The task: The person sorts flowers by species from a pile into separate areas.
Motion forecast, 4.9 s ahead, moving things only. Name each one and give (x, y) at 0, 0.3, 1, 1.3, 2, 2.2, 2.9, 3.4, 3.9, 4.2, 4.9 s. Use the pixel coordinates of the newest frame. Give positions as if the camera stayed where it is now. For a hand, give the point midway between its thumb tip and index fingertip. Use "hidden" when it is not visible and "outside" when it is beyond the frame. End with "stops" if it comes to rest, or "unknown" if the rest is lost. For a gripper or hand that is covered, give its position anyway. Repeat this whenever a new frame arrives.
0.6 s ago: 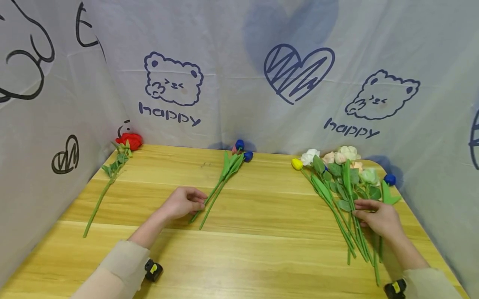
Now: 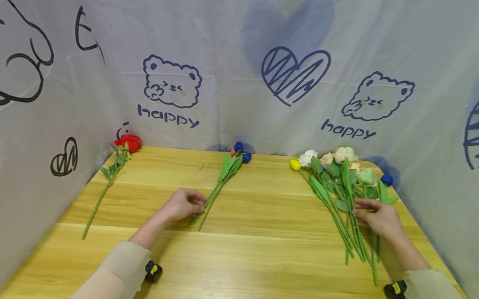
pale pink tulip: (350, 199) (351, 193) (320, 165) (293, 155) (278, 155) (278, 155) (278, 155) (255, 154) (221, 159) (211, 164) (211, 174)
left hand: (206, 203) (208, 199) (241, 182) (256, 183) (260, 194) (260, 195) (257, 193) (236, 190) (206, 190) (197, 192) (199, 199)
right hand: (345, 202) (345, 195) (313, 174) (288, 167) (270, 169) (270, 170) (269, 169) (290, 177) (336, 188) (358, 200) (365, 208)

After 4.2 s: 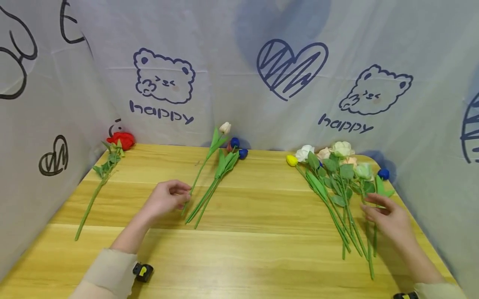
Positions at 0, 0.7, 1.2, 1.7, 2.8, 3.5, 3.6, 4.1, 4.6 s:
pale pink tulip: (205, 163) (206, 172) (206, 175) stops
pale green rose: (365, 210) (365, 210) (361, 214) (364, 216) (339, 199) (273, 170) (269, 169) (264, 173) (264, 173)
left hand: (193, 191) (194, 197) (197, 198) (197, 199) (214, 174) (246, 183) (248, 186) (251, 191) (250, 191)
right hand: (355, 196) (363, 203) (354, 204) (357, 204) (331, 173) (274, 159) (270, 159) (264, 163) (262, 163)

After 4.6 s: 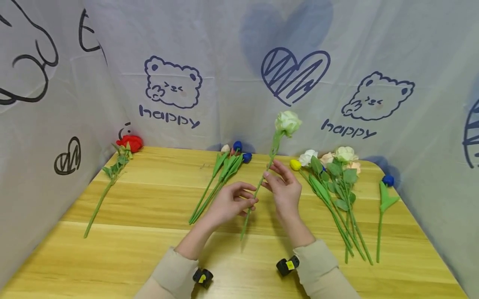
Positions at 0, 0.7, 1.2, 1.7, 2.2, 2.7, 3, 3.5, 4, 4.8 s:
pale green rose: (266, 170) (259, 165) (230, 159) (190, 161) (154, 167) (136, 173) (129, 177) stops
cream white rose: (344, 184) (344, 184) (344, 184) (344, 184) (344, 184) (344, 184) (344, 184) (339, 183) (342, 183) (348, 173)
left hand: (254, 193) (247, 185) (220, 182) (183, 181) (150, 183) (131, 188) (126, 192) (125, 192) (125, 193) (138, 175)
right hand: (266, 165) (271, 163) (304, 166) (330, 184) (345, 200) (343, 204) (343, 204) (344, 204) (346, 202) (342, 188)

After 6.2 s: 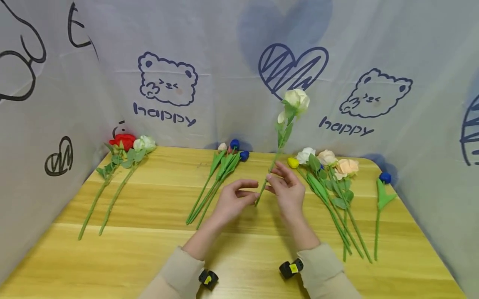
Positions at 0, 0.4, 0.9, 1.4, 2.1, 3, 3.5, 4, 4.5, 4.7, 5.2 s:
cream white rose: (281, 148) (278, 149) (275, 148) (272, 150) (235, 150) (151, 155) (126, 161) (115, 167) (114, 170) (118, 171) (129, 185)
left hand: (256, 186) (256, 191) (256, 192) (253, 192) (218, 192) (141, 194) (112, 198) (99, 203) (97, 207) (100, 208) (101, 211)
right hand: (269, 168) (268, 169) (265, 170) (266, 170) (302, 178) (345, 203) (342, 208) stops

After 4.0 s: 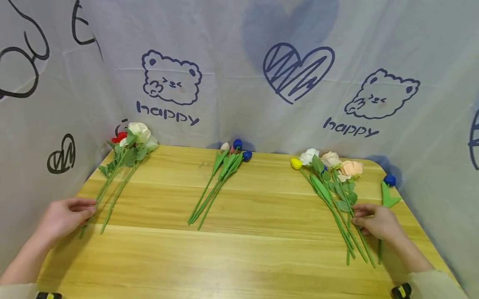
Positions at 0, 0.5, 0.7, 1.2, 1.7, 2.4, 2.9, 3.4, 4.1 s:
cream white rose: (118, 165) (117, 169) (121, 170) (132, 184) stops
peach rose: (349, 204) (349, 204) (349, 206) (350, 206) (352, 198) (333, 174) (296, 164) (283, 163) (280, 163)
left hand: (102, 202) (100, 205) (102, 206) (103, 209) (123, 183) (216, 174) (260, 191) (260, 198) (259, 200)
right hand: (345, 210) (345, 210) (345, 210) (346, 210) (345, 201) (324, 179) (287, 172) (273, 172) (271, 172)

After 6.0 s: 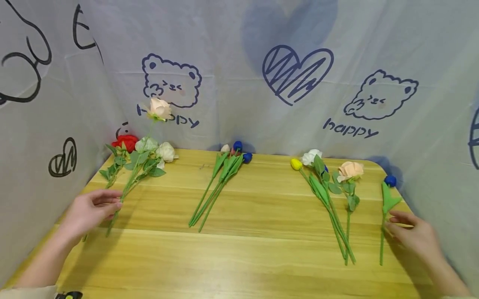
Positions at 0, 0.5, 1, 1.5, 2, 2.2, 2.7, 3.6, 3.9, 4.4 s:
peach rose: (138, 161) (123, 172) (129, 178) stops
blue tulip: (384, 214) (384, 214) (385, 214) (388, 216) (389, 214) (387, 208) (367, 194) (297, 165) (280, 158) (271, 151)
left hand: (128, 196) (107, 204) (107, 207) (109, 208) (107, 206) (109, 197) (146, 174) (240, 177) (256, 188) (254, 191)
right hand: (378, 212) (375, 215) (376, 216) (375, 217) (377, 214) (375, 209) (353, 194) (286, 174) (271, 168) (263, 166)

